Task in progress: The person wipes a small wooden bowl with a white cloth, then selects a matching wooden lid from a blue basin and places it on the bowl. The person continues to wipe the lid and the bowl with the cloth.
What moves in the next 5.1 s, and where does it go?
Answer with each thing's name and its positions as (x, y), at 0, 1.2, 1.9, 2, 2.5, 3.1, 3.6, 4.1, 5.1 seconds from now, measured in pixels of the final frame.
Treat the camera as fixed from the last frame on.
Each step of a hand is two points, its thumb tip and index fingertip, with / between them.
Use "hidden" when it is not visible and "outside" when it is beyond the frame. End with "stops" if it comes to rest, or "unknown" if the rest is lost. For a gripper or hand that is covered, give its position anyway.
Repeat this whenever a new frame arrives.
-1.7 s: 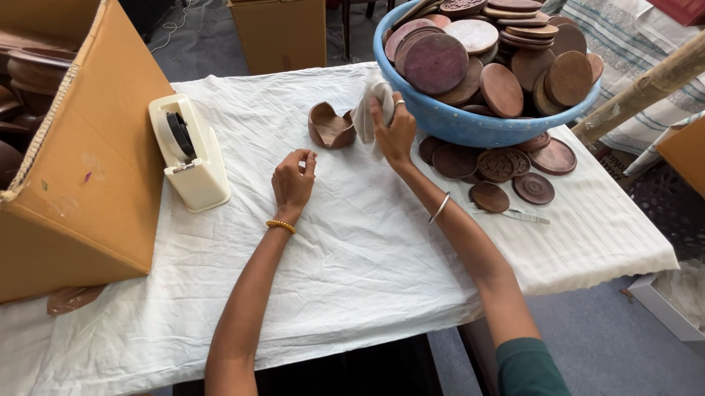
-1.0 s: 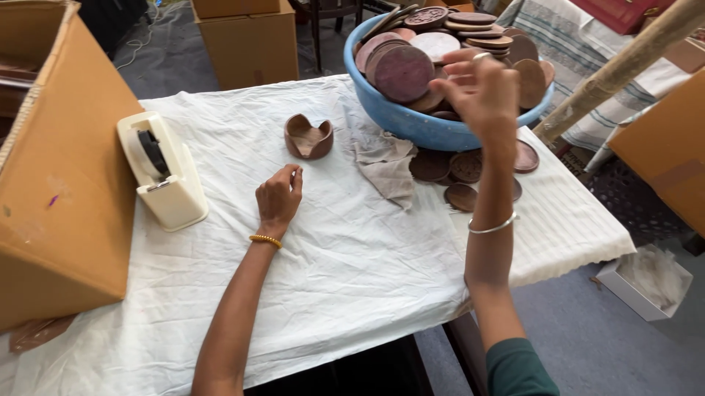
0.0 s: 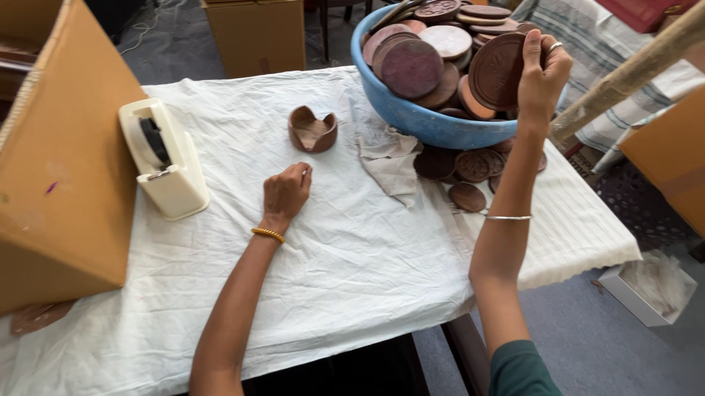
small notched wooden bowl: (313, 130) (313, 130) (309, 172) stops
ring-bordered wooden lid: (501, 72) (315, 133) (340, 99) (384, 72) (441, 72) (396, 92) (457, 63) (520, 164) (500, 167)
large purple wooden lid: (412, 68) (412, 68) (412, 68) (412, 68) (412, 68) (413, 65) (470, 46) (531, 161) (527, 172)
plain brown wooden lid: (524, 87) (524, 87) (524, 87) (524, 87) (524, 87) (524, 87) (524, 87) (524, 87) (510, 85)
left hand: (310, 168)/(306, 171) (313, 179)/(311, 174) (325, 185)/(289, 148) (323, 187)/(290, 150) (322, 188)/(296, 155) (322, 186)/(299, 157) (323, 187)/(303, 160) stops
right hand: (538, 31)/(522, 52) (325, 116)/(325, 110) (351, 79)/(345, 67) (413, 49)/(415, 43) (455, 68)/(474, 38) (405, 91)/(440, 67) (472, 57)/(498, 40) (537, 154)/(553, 154) (492, 120)/(533, 101)

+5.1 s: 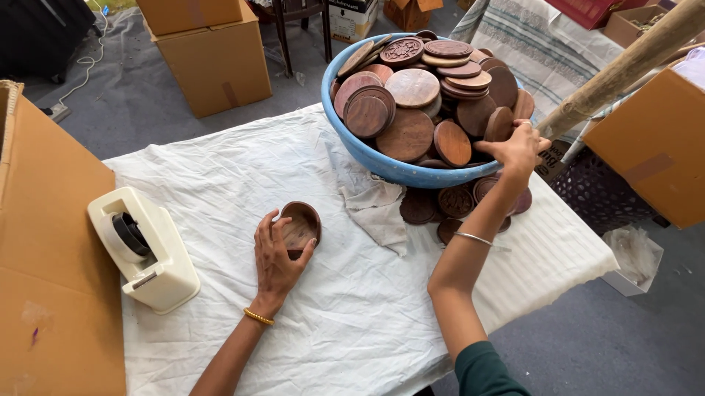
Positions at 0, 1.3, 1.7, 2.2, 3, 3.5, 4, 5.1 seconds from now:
plain brown wooden lid: (498, 125) hidden (416, 142) (273, 191) (294, 221) stops
floral carved wooden lid: hidden hidden hidden (257, 196) (238, 188) (254, 192) (284, 209) (287, 220)
left hand: (313, 243)/(288, 219) (320, 245)/(278, 209) (303, 230)/(281, 211) (266, 205)/(276, 199) (225, 197)/(238, 196) (241, 199)/(253, 199) (264, 205)/(273, 207) (310, 251)/(253, 200)

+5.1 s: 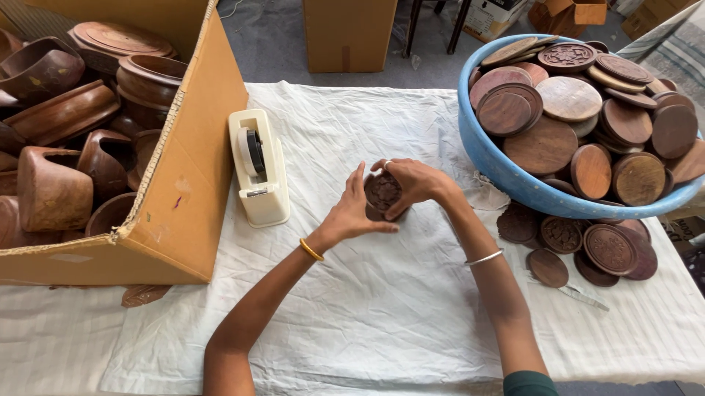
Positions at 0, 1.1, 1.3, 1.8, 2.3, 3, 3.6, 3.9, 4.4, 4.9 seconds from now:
small notched wooden bowl: (384, 202) (393, 200) (393, 196) (397, 194) (397, 194) (388, 196) stops
floral carved wooden lid: (383, 191) (452, 187) (456, 182) stops
spiral-grooved wooden lid: hidden hidden hidden hidden (647, 168) (392, 185) (389, 185) stops
small wooden lid with patterned rim: (638, 179) (638, 179) (638, 179) (648, 173) (680, 171) (414, 172) (453, 136) (451, 149) (432, 156) (422, 152)
left hand: (394, 227)/(358, 162) (390, 228)/(370, 164) (392, 229)/(377, 174) (393, 226)/(378, 176) (394, 225)/(378, 176) (386, 208)/(375, 175) (379, 204)/(387, 193) stops
right hand: (394, 220)/(373, 173) (442, 189)/(454, 152) (516, 151)/(550, 111) (618, 170)/(673, 158) (633, 163)/(696, 160) (402, 162)/(399, 148) (439, 127)/(441, 115) (438, 142)/(439, 125) (436, 151)/(432, 132) (432, 153)/(429, 139)

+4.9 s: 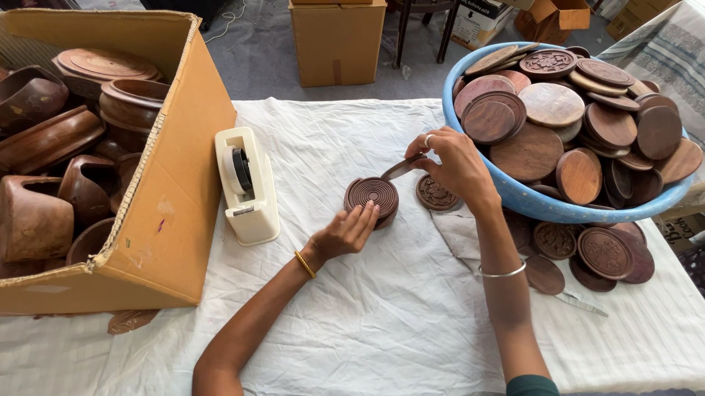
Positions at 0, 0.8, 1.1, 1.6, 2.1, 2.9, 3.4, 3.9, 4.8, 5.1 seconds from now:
small notched wooden bowl: (372, 209) (372, 209) (372, 209) (372, 209) (372, 209) (372, 209) (372, 209) (372, 209) (387, 217) (379, 205)
floral carved wooden lid: (437, 192) (437, 192) (438, 194) (384, 181) (371, 203) (371, 203) (370, 202) (380, 204) stops
spiral-grooved wooden lid: (371, 198) (330, 183) (331, 181) (330, 181) (328, 182) (332, 182) (332, 182) (347, 194) (558, 267) (563, 269)
small wooden lid with patterned rim: (402, 167) (370, 203) (380, 204) stops
left hand: (366, 216)/(374, 205) (327, 187)/(323, 180) (328, 185)/(324, 179) (325, 185)/(322, 177) (323, 183)/(320, 176) (326, 184)/(324, 177) (326, 186)/(324, 178) (346, 199)/(337, 184) (378, 230)/(381, 195) (382, 217)/(373, 184)
right hand: (413, 167)/(409, 153) (390, 223)/(382, 207) (431, 200)/(423, 163) (388, 209)/(382, 160) (371, 227)/(368, 182) (371, 231)/(367, 169) (373, 230)/(372, 172) (360, 194)/(352, 179) (549, 255)/(556, 239) (523, 259)/(541, 248)

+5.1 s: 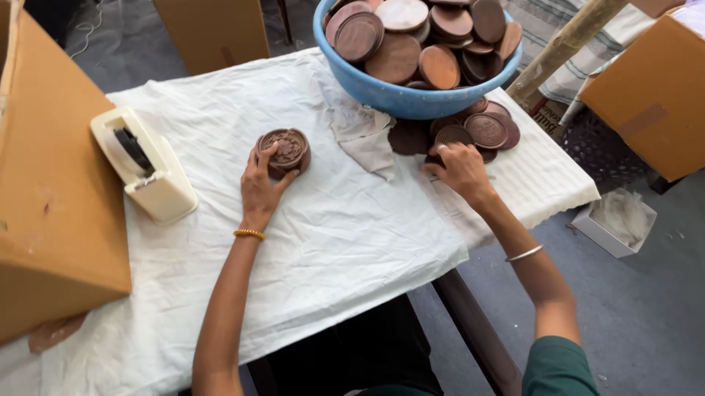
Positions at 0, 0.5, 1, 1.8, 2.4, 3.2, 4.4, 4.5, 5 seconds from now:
small notched wooden bowl: (283, 154) (285, 163) (294, 167) (300, 164) (304, 166) (295, 166) stops
floral carved wooden lid: (283, 147) (291, 160) (298, 167) (435, 155) (427, 194) stops
spiral-grooved wooden lid: (444, 157) (457, 181) stops
dark scalloped wooden lid: (408, 137) (408, 137) (408, 137) (408, 137) (400, 123) (294, 160) (294, 154) stops
small carved wooden lid: (453, 136) hidden hidden hidden hidden hidden hidden hidden (446, 106)
left hand: (296, 172)/(277, 142) (310, 180)/(253, 139) (306, 187)/(276, 138) (308, 185)/(270, 140) (312, 186)/(280, 141) (310, 189)/(275, 146) (307, 191)/(287, 162) stops
right hand: (425, 169)/(435, 155) (302, 185)/(286, 124) (308, 180)/(295, 133) (418, 161)/(427, 132) (406, 117)/(405, 113) (313, 170)/(305, 168) (429, 127)/(456, 111) (421, 131)/(453, 110) (419, 122)/(438, 108)

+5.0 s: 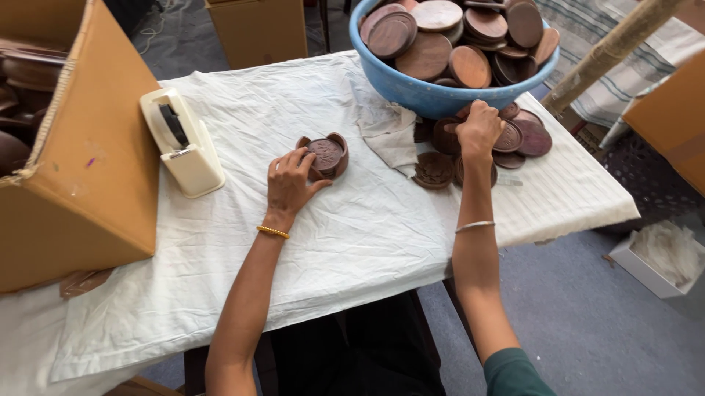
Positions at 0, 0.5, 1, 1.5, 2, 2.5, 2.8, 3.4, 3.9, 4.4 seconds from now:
small carved wooden lid: (471, 117) (341, 130) (312, 150) (314, 152) (327, 124) (379, 135) (407, 141) stops
orange-brown wooden lid: (469, 67) (469, 67) (469, 67) (469, 67) (469, 67) (469, 67) (462, 60) (349, 103) (312, 149) (315, 150)
left hand: (331, 185)/(311, 155) (329, 185)/(291, 135) (325, 184)/(296, 139) (325, 186)/(293, 139) (325, 184)/(291, 139) (326, 183)/(295, 141) (328, 183)/(297, 142) (326, 183)/(291, 137) (325, 181)/(291, 135) (321, 183)/(306, 148)
right hand: (443, 131)/(463, 119) (351, 123)/(361, 109) (327, 148)/(323, 139) (325, 157)/(329, 148) (335, 143)/(338, 138) (377, 118)/(392, 100) (439, 71)/(469, 52) (375, 93)/(375, 87) (327, 141)/(330, 141) (332, 139)/(339, 128)

